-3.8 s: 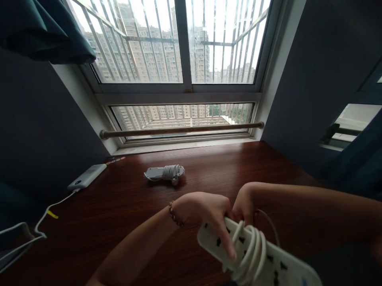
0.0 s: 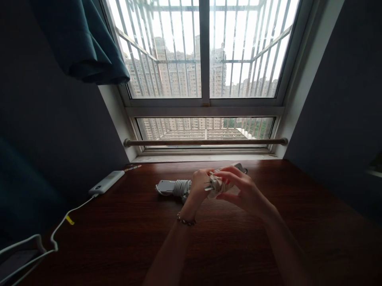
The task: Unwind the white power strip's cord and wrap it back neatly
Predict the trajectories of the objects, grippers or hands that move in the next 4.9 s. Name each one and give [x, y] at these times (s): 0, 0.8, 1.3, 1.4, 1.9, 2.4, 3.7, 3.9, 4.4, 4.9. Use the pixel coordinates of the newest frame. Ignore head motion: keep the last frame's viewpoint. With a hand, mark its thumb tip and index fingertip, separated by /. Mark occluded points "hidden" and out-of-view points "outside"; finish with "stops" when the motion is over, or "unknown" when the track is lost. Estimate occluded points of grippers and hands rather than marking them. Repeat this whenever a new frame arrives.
white Philips power strip with wrapped cord: [228, 179] [259, 232] [263, 238] [263, 238] [254, 239] [248, 197] [232, 162] [238, 162] stops
left hand: [220, 178]/[219, 179] [229, 219]/[235, 205] unknown
right hand: [220, 194]/[215, 178] [223, 184]/[226, 198] [220, 197]/[229, 196] [222, 198]/[230, 199] [229, 203]/[227, 207] [234, 171]/[231, 175] [235, 195]/[225, 191] [238, 192]/[229, 191] [247, 185]/[237, 182] [247, 183]/[240, 175]

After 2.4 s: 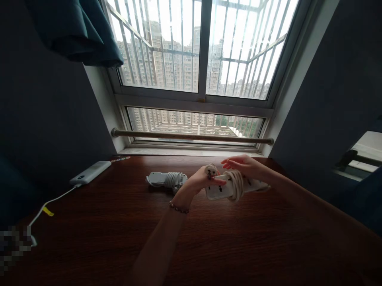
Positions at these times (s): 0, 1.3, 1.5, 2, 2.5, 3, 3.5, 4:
white Philips power strip with wrapped cord: [236, 186] [225, 153] [230, 154] [228, 154] [230, 154] [233, 149] [233, 154] [236, 156]
left hand: [224, 182]/[219, 177] [228, 184]/[228, 164] [229, 189]/[233, 172] [227, 186]/[230, 173] [235, 186]/[234, 172] [232, 175]/[231, 169] [229, 178]/[231, 170] [238, 179]/[236, 165]
right hand: [226, 162]/[222, 167] [226, 182]/[217, 178] [228, 180]/[221, 178] [236, 174]/[229, 170] [237, 172]/[232, 164] [236, 173]/[231, 165] [238, 170]/[234, 167] [244, 170]/[239, 163]

